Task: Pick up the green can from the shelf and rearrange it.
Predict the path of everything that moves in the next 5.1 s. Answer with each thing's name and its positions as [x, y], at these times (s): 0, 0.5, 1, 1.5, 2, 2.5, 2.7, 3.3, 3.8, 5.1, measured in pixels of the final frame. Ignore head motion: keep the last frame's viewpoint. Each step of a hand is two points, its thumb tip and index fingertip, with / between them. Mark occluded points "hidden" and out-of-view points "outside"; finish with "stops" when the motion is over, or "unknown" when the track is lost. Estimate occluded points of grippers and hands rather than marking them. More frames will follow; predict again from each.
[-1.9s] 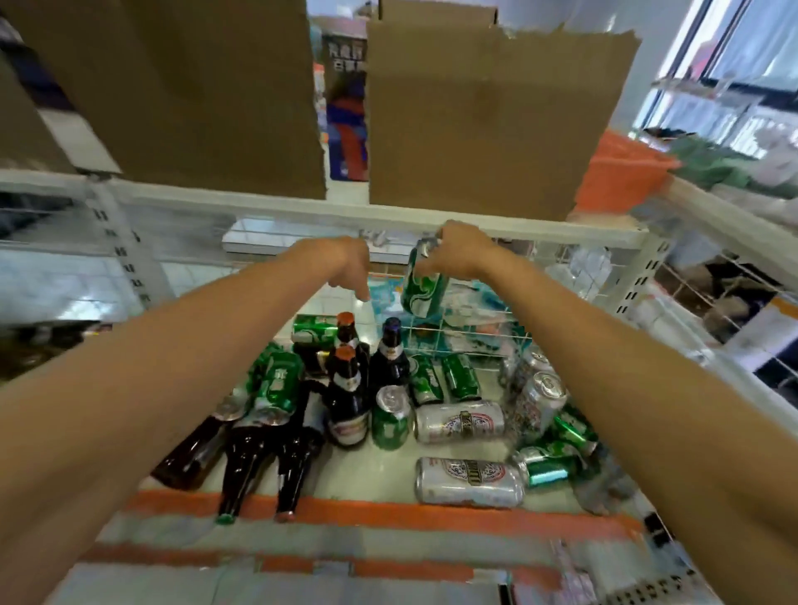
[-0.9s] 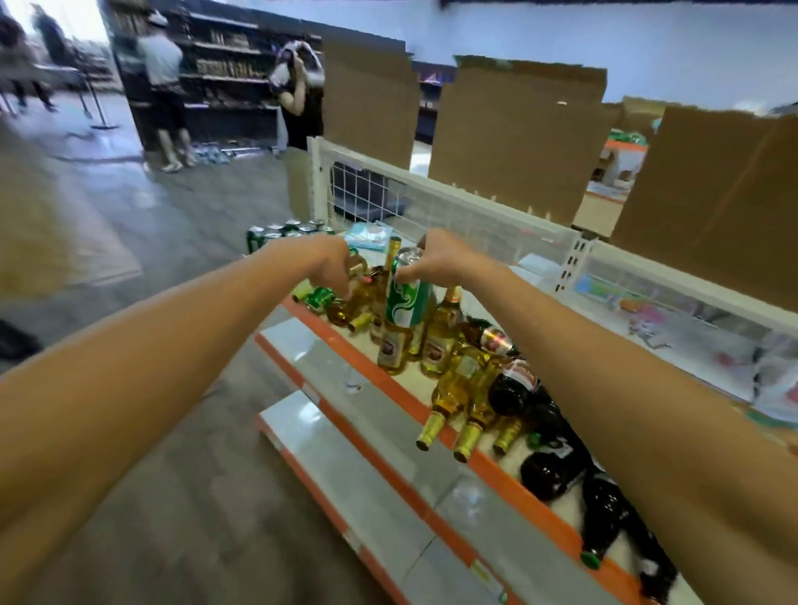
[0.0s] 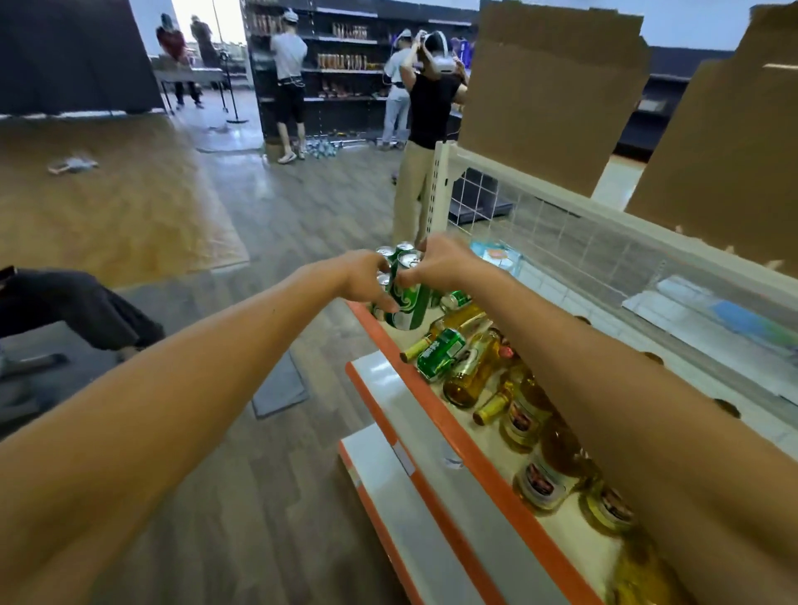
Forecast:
green beer can: [407, 294] [414, 269] [399, 298] [390, 299] [386, 297] hidden hidden hidden hidden hidden
left hand: [400, 310]/[392, 279] [421, 289]/[410, 262] [406, 309]/[396, 285] [392, 303]/[395, 290] [486, 258]/[480, 242] outside/[784, 339] outside unknown
right hand: [394, 281]/[416, 274] [407, 262]/[420, 256] [432, 271]/[453, 270] [426, 287]/[447, 287] [484, 253]/[510, 250] outside outside unknown

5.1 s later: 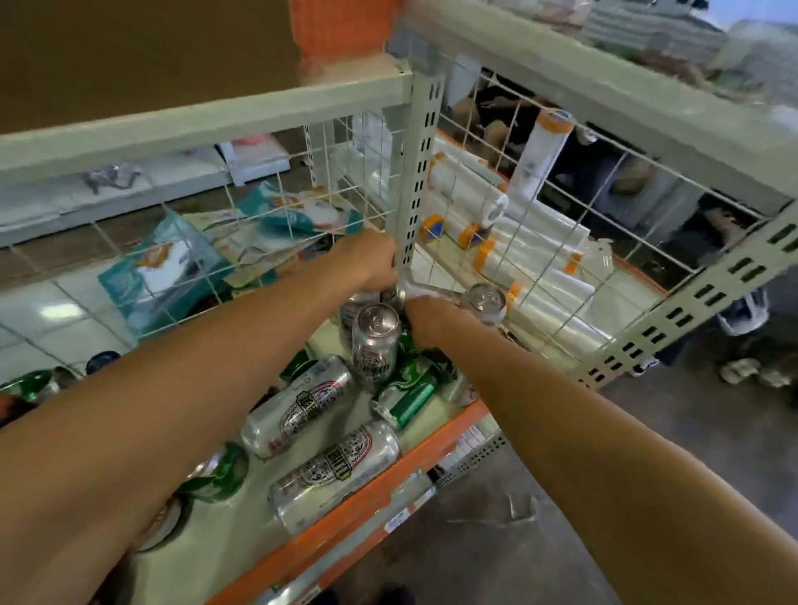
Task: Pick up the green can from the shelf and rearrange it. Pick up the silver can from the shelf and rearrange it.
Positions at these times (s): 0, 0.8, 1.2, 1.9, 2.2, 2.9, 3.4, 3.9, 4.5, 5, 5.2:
green beer can: [409, 349] [409, 349] [409, 349] [409, 349] [409, 349] [409, 349] [408, 336] [412, 325] [418, 319] [424, 288] [428, 270]
tall silver beer can: [421, 296] [421, 296] [421, 296] [421, 296] [421, 296] [415, 272] [428, 280] [411, 282] [402, 284] [421, 313] [428, 325]
left hand: [395, 272]/[388, 266] [394, 276]/[388, 275] [387, 284]/[379, 268] [381, 284]/[381, 263] [402, 305]/[407, 277] [394, 308]/[403, 287] [394, 311]/[406, 293] [387, 309]/[390, 297] [385, 303]/[387, 291] [392, 282]/[386, 262] [371, 289]/[360, 268]
right hand: [417, 332]/[410, 317] [416, 305]/[424, 284] [424, 285]/[430, 266] [402, 308]/[409, 285] [423, 310]/[424, 282] [429, 346]/[432, 319] [417, 356]/[418, 334] [414, 338]/[431, 318] [421, 325]/[425, 288] [423, 293]/[435, 246] [423, 274]/[439, 227]

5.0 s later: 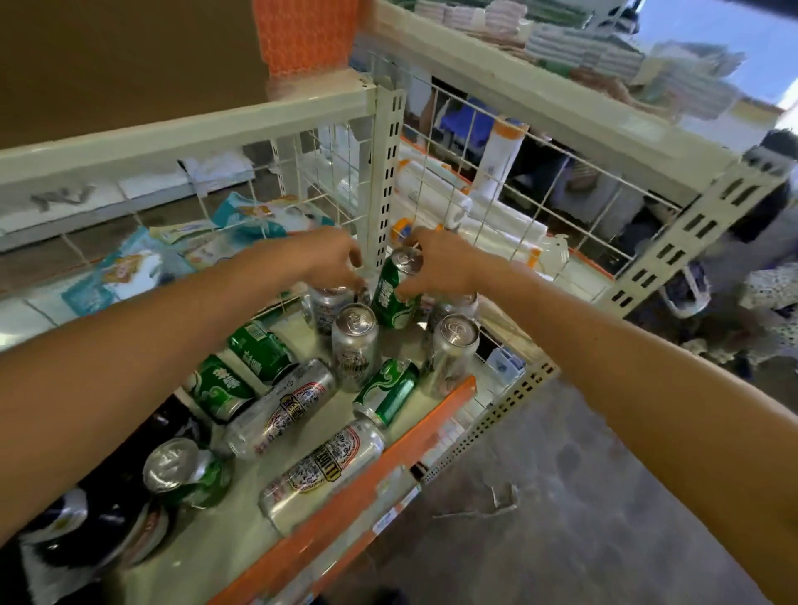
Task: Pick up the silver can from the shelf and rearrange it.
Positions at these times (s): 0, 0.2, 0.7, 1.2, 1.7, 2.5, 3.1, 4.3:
green beer can: [398, 288] [401, 270] [214, 363] hidden hidden hidden hidden hidden
left hand: [367, 284]/[360, 265] [348, 290]/[336, 272] [92, 464]/[50, 405] unknown
right hand: [397, 292]/[405, 248] [396, 274]/[408, 230] [172, 394]/[187, 267] unknown

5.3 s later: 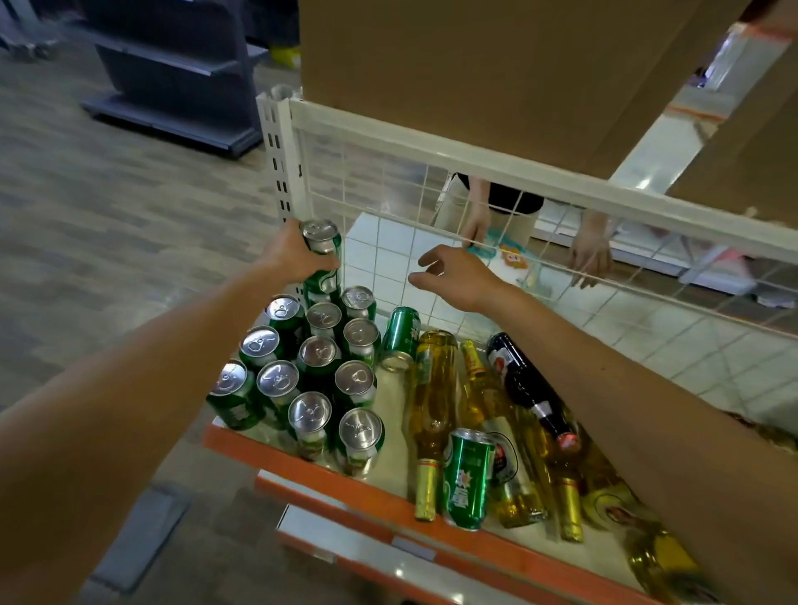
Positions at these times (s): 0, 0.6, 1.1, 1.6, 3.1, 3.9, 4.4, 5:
left hand: [341, 268]/[312, 236] [473, 293]/[462, 245] outside outside outside outside outside outside
right hand: [409, 276]/[419, 264] [524, 306]/[536, 286] outside unknown

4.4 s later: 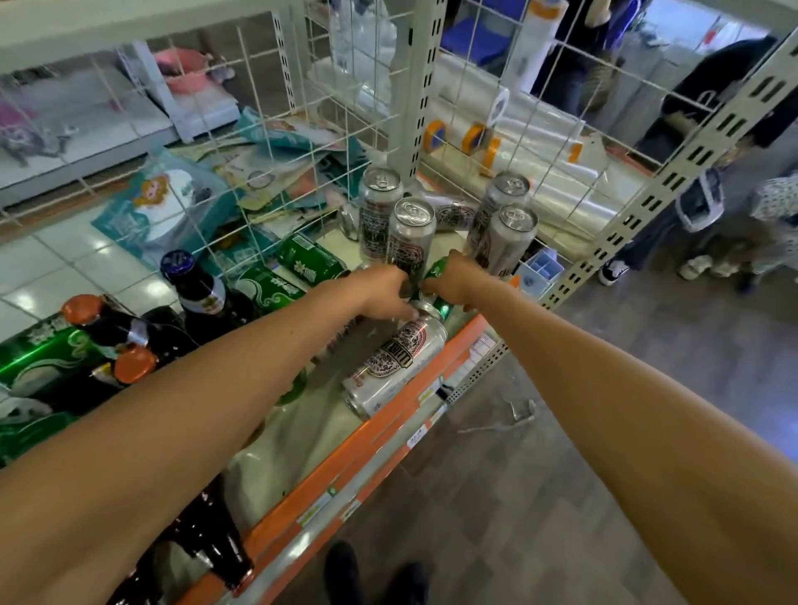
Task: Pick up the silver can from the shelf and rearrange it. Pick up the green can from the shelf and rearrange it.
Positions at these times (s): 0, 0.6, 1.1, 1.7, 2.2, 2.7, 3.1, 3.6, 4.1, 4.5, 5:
green beer can: [434, 289] [438, 297] [443, 303] [313, 291] hidden hidden hidden hidden hidden hidden hidden
left hand: [418, 317]/[401, 298] [425, 322]/[412, 302] [412, 318]/[402, 287] [177, 372]/[137, 302] unknown
right hand: [417, 287]/[450, 264] [424, 276]/[461, 251] [435, 305]/[473, 275] [253, 327]/[328, 232] unknown

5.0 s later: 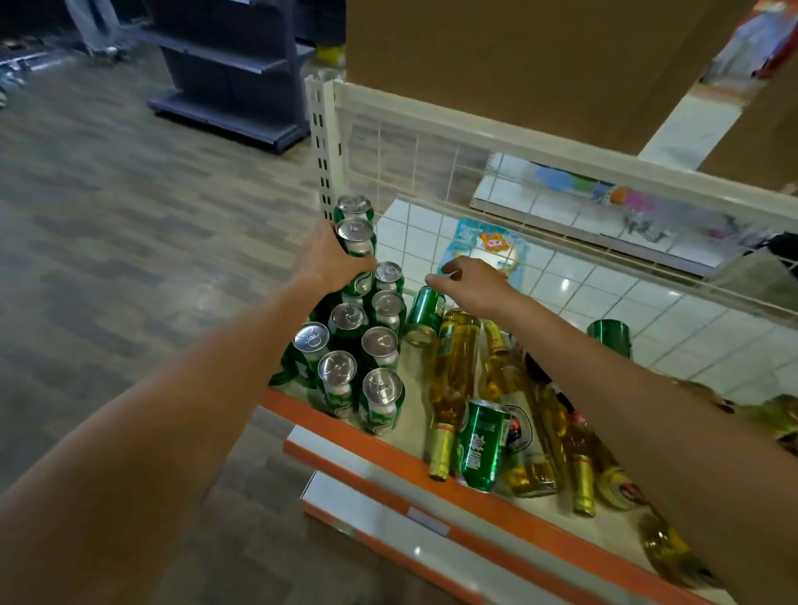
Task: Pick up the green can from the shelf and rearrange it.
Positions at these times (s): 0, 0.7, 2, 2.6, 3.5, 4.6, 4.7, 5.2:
green beer can: [481, 444] [481, 444] [485, 444] [489, 433] [472, 372] [307, 271] stops
left hand: [378, 264]/[350, 240] [379, 281]/[344, 244] [496, 430]/[488, 394] [483, 438]/[485, 407] [429, 378]/[433, 320] [308, 305]/[296, 280] [306, 302]/[293, 276] [309, 302]/[292, 270]
right hand: [426, 275]/[444, 268] [457, 318]/[477, 305] [487, 453]/[502, 450] [455, 460]/[493, 464] [450, 368]/[514, 340] [373, 302]/[405, 281] [384, 307]/[416, 288] [383, 346]/[418, 329]

